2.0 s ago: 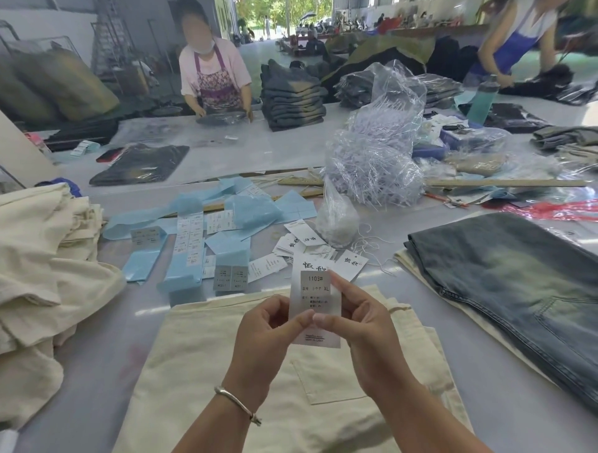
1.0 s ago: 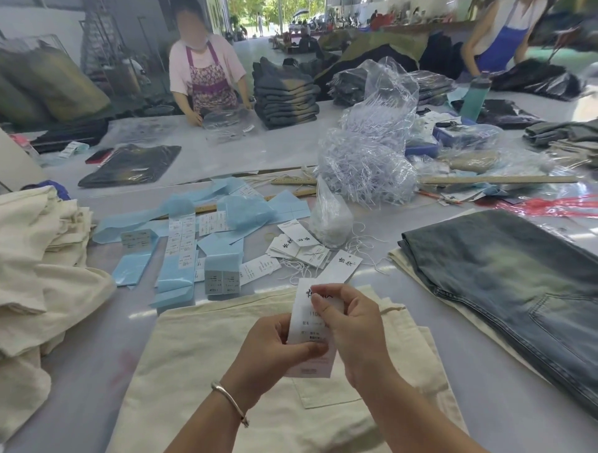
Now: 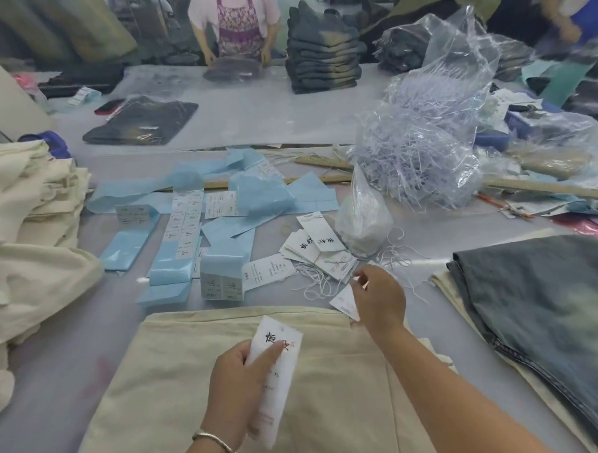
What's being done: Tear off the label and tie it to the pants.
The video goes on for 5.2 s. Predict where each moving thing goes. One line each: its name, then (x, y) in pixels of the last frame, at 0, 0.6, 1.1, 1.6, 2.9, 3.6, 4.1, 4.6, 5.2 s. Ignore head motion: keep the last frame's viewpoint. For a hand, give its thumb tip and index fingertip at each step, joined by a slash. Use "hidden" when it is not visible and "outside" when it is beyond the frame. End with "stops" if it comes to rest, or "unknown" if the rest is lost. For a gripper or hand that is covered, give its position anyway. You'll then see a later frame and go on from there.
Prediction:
white hang tag with size sticker: (273, 378) (268, 369) (277, 385) outside outside outside outside (522, 420) (471, 350)
thin white tag string: hidden (341, 254) (334, 317) (333, 396) (432, 445) (442, 440) (515, 434) (497, 356) (425, 351)
left hand: (281, 343)/(273, 363) (275, 336)/(272, 349) (272, 341)/(280, 346) (315, 431)/(325, 404) (423, 443)/outside (424, 420)/(432, 440) (488, 385)/(516, 410) (436, 360)/(433, 347) (412, 344)/(418, 352)
right hand: (357, 279)/(354, 276) (340, 255)/(339, 261) (331, 302)/(332, 302) (339, 388)/(341, 409) (428, 431)/(435, 450) (483, 449)/(478, 382) (509, 440)/(510, 440) (558, 338)/(557, 336) (431, 350)/(424, 358)

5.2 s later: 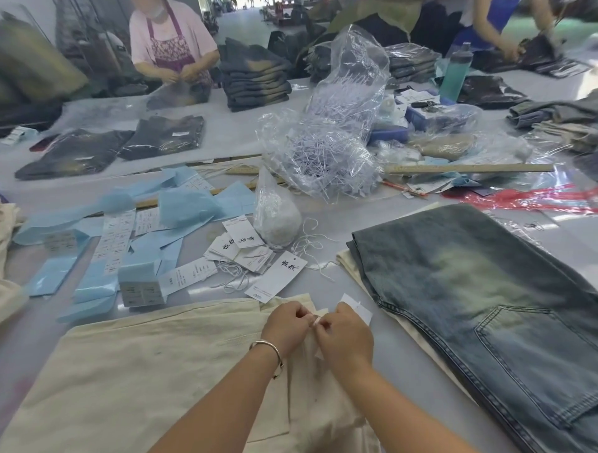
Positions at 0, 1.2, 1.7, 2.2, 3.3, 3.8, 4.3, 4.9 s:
white hang tag with size sticker: (355, 311) (344, 338) (341, 307) (329, 349) (326, 356) (340, 369) stops
thin white tag string: (317, 319) (321, 311) (314, 322) (306, 325) (318, 332) stops
left hand: (310, 315)/(311, 320) (297, 298)/(300, 300) (286, 318)/(278, 324) (282, 317)/(276, 322) (312, 338)/(313, 342) (320, 338)/(318, 343) stops
right hand: (321, 316)/(320, 326) (347, 314)/(368, 308) (362, 307)/(348, 307) (314, 355)/(325, 338) (332, 340)/(325, 334) (326, 343)/(328, 332) (326, 345)/(332, 333) (322, 347)/(334, 336)

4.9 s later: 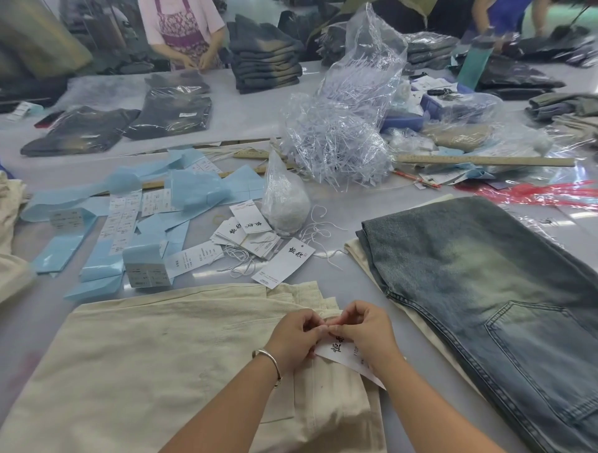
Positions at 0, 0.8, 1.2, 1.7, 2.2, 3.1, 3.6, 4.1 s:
white hang tag with size sticker: (349, 356) (363, 361) (376, 361) (376, 361) (376, 361) (376, 361) hidden hidden
folded beige pants: (206, 372) (206, 372) (206, 372) (201, 384) (186, 423) (594, 342) (523, 266) hidden
beige pants with inner care label: (11, 248) (11, 248) (11, 248) (11, 248) (11, 248) (11, 248) (11, 248) outside
left hand: (327, 327)/(323, 331) (332, 325)/(319, 325) (227, 347)/(228, 345) (77, 399)/(21, 399) (60, 348)/(73, 335) (490, 297)/(481, 278) (344, 310)/(345, 303) outside
right hand: (328, 334)/(341, 324) (333, 332)/(341, 319) (286, 351)/(295, 324) (265, 335)/(303, 299) (315, 424)/(340, 390) outside unknown

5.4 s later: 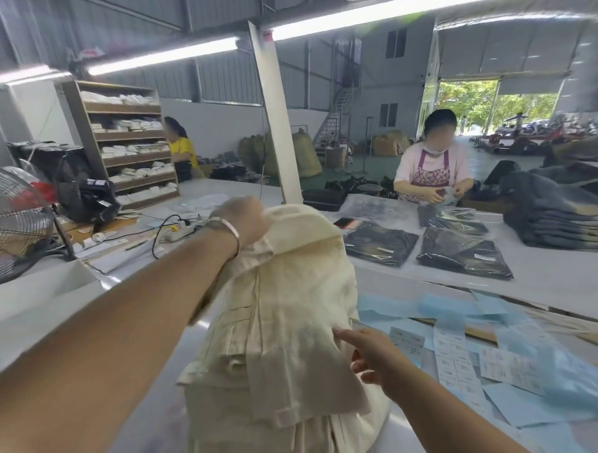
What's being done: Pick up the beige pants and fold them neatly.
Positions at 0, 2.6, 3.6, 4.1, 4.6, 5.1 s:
beige pants with inner care label: (294, 304) hidden outside outside outside outside

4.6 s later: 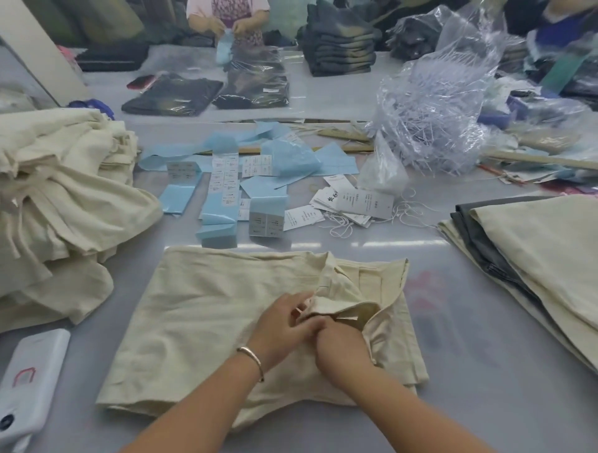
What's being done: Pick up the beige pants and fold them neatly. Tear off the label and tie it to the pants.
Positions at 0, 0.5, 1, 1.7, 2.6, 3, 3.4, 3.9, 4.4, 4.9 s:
beige pants with inner care label: (262, 327) (254, 330) (247, 334) (245, 338) (251, 316) stops
small white size sticker: hidden hidden hidden hidden hidden hidden (163, 173) (175, 175) (171, 191) (178, 201)
left hand: (319, 317)/(317, 294) (323, 297)/(321, 308) (350, 315)/(350, 321) (353, 330)/(358, 336) (243, 276)/(251, 279) (187, 216)/(188, 211) (186, 199)/(158, 191) (188, 204)/(172, 192) (157, 175)/(154, 162) (165, 175)/(165, 171)
right hand: (321, 336)/(311, 318) (374, 303)/(384, 316) (372, 303)/(371, 302) (366, 299)/(370, 300) (318, 281)/(314, 278) (223, 237)/(218, 238) (200, 208)/(194, 208) (177, 168)/(181, 174) (171, 178)/(166, 171) (174, 171)/(172, 174)

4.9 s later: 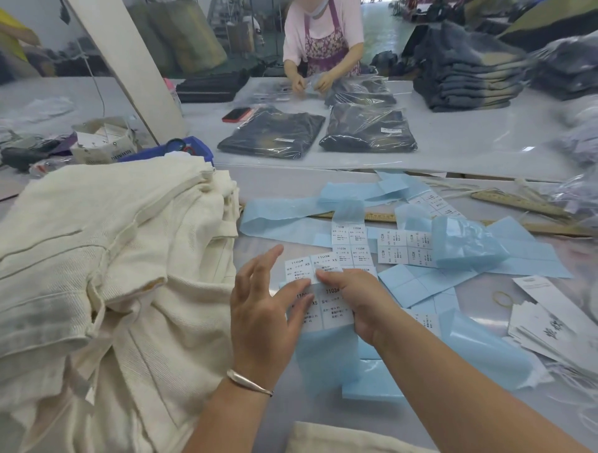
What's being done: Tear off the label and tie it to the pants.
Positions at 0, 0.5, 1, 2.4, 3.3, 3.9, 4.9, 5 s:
short blue sticker backing strip: (322, 318) (324, 330) (319, 279) (308, 301) stops
small white size sticker: (306, 313) (306, 309) (325, 302) outside outside outside outside outside
white hang tag with black logo: (565, 336) (565, 336) (565, 336) (565, 340) (570, 344) outside outside outside
left hand: (308, 291)/(305, 280) (307, 286)/(310, 288) (318, 303)/(318, 308) outside outside outside unknown
right hand: (313, 275)/(307, 276) (313, 280)/(317, 283) (325, 249)/(321, 254) outside outside outside unknown

